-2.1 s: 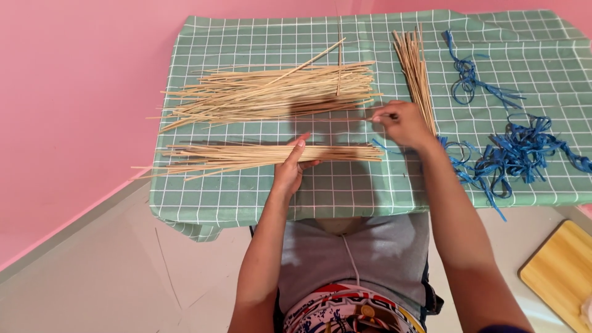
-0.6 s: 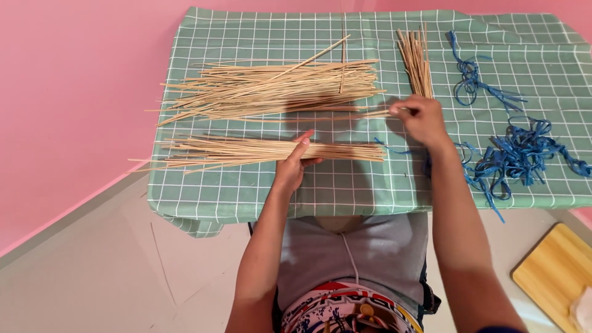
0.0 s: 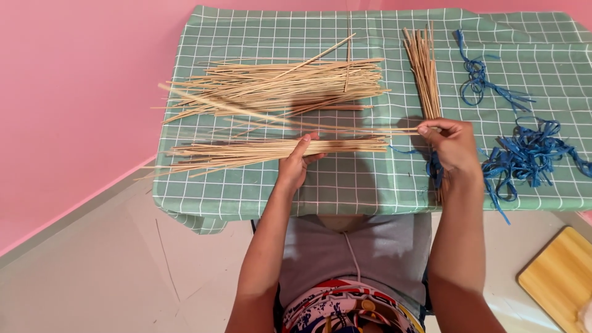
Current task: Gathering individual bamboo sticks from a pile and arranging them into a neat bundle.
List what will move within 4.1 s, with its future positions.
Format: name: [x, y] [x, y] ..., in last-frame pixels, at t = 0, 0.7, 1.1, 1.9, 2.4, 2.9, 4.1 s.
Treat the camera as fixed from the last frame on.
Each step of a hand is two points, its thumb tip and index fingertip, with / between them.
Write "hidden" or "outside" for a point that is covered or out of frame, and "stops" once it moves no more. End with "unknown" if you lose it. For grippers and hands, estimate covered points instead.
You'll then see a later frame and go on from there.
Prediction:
few thin bamboo sticks: [301, 125] [281, 137] [277, 135] hidden hidden hidden hidden
right hand: [418, 128]/[420, 125] [388, 138]/[389, 133] [385, 143]/[384, 137] [355, 134]/[344, 112] [351, 141]/[343, 133] [360, 147]/[362, 118] [370, 166]/[400, 128]

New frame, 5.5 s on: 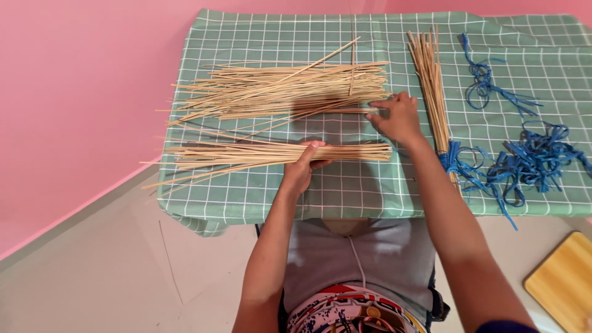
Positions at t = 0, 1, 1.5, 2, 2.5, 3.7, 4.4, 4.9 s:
few thin bamboo sticks: [287, 118] [321, 118] [292, 137] [286, 143] hidden hidden hidden hidden
single thin bamboo stick: hidden hidden [327, 123] [327, 123] [327, 123] [327, 123] [328, 123] [339, 141]
right hand: [369, 119]/[370, 104] [422, 116]/[425, 115] [389, 141]/[392, 136] [381, 147]/[385, 143] [381, 147]/[386, 141] [403, 143]/[400, 133] [382, 129]/[383, 122] [400, 140]/[397, 139]

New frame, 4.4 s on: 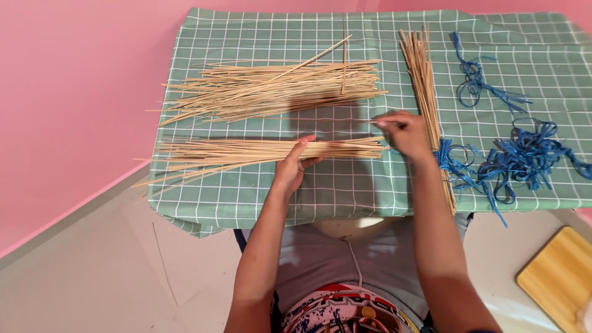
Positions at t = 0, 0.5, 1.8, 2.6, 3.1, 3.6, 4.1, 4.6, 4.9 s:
untied bundle of bamboo sticks: [272, 151] [273, 148] [276, 150] [276, 146] [274, 145] [306, 154] [290, 148] [286, 154] [285, 151]
single thin bamboo stick: [319, 120] [330, 138] hidden hidden hidden hidden hidden hidden hidden
left hand: [304, 141]/[311, 137] [309, 142]/[311, 131] [305, 140]/[309, 138] [308, 140]/[312, 137] [290, 129]/[296, 125] [328, 141]/[335, 141] [307, 129]/[305, 155] [331, 141]/[321, 162] [335, 143]/[324, 163]
right hand: [375, 126]/[376, 119] [392, 137]/[390, 136] [368, 146]/[375, 135] [373, 141]/[384, 129] [411, 140]/[400, 128] [454, 140]/[403, 135] [428, 148]/[387, 142] [433, 149]/[401, 154] [433, 142]/[404, 159]

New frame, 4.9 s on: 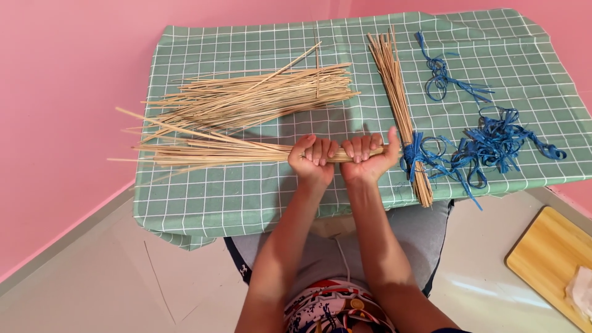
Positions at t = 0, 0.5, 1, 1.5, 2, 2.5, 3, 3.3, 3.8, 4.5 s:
untied bundle of bamboo sticks: [264, 153] [276, 156] [279, 159] [306, 154] [294, 154] [284, 154] [272, 160] [272, 159] [265, 162] [238, 163]
strand of blue plastic ribbon: [441, 76] [441, 76] [441, 76] [441, 76] [441, 76] [441, 76] [457, 71] [460, 75] [342, 74] [328, 122]
left hand: [311, 140]/[302, 161] [307, 141]/[302, 161] [313, 144]/[308, 162] [319, 141]/[345, 140] [309, 142]/[328, 145] [298, 140]/[313, 142] [290, 147]/[302, 151] [287, 145]/[303, 148] [296, 153]/[315, 153] [275, 154]/[288, 150]
right hand: [403, 132]/[379, 151] [374, 129]/[377, 149] [378, 129]/[381, 148] [399, 124]/[398, 147] [393, 126]/[387, 142] [458, 131]/[427, 103] [440, 97]/[448, 94] [444, 89]/[449, 90] [364, 96]/[358, 90] [378, 105]/[365, 90]

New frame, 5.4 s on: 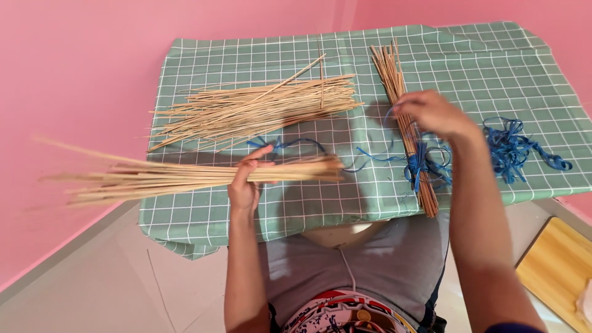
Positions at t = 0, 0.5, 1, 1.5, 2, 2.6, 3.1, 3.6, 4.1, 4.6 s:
untied bundle of bamboo sticks: [213, 176] [275, 172] [282, 171] [264, 175] [227, 181] [230, 185] [240, 183] [275, 178] [279, 172] [275, 171]
strand of blue plastic ribbon: [340, 163] [308, 148] [323, 154] [331, 156] [330, 144] [322, 158] [325, 147] [323, 153] [318, 155] [298, 146]
left hand: [254, 163]/[270, 158] [309, 169]/[319, 160] [320, 172]/[331, 163] [303, 171]/[316, 173] [263, 169]/[277, 169] [258, 177]/[272, 177] [276, 178]/[287, 183] [306, 175]/[320, 178] [303, 163]/[322, 155] [294, 156]/[310, 138]
right hand: [400, 107]/[393, 114] [332, 165]/[326, 159] [344, 166]/[325, 151] [371, 158]/[362, 151] [395, 132]/[387, 128] [361, 181]/[337, 152] [379, 108]/[373, 99] [352, 128]/[351, 122] [339, 130]/[342, 126] [337, 159]/[327, 152]

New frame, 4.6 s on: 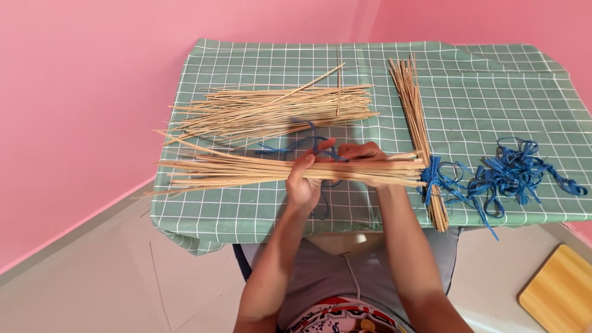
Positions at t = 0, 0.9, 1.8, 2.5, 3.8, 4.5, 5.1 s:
untied bundle of bamboo sticks: [291, 170] [295, 172] [303, 170] [282, 162] [291, 170] [309, 166] [311, 164]
strand of blue plastic ribbon: [317, 148] [330, 145] [333, 146] [326, 173] [332, 152] [364, 175] [359, 170]
left hand: [312, 157]/[328, 141] [313, 157]/[329, 151] [322, 158]/[337, 153] [290, 147]/[302, 141] [306, 153]/[316, 151] [340, 160]/[355, 148] [337, 159]/[353, 152]
right hand: [353, 164]/[343, 156] [386, 142]/[387, 134] [372, 159]/[353, 153] [332, 162]/[338, 173] [364, 138]/[370, 141] [362, 165]/[361, 165] [384, 164]/[361, 188]

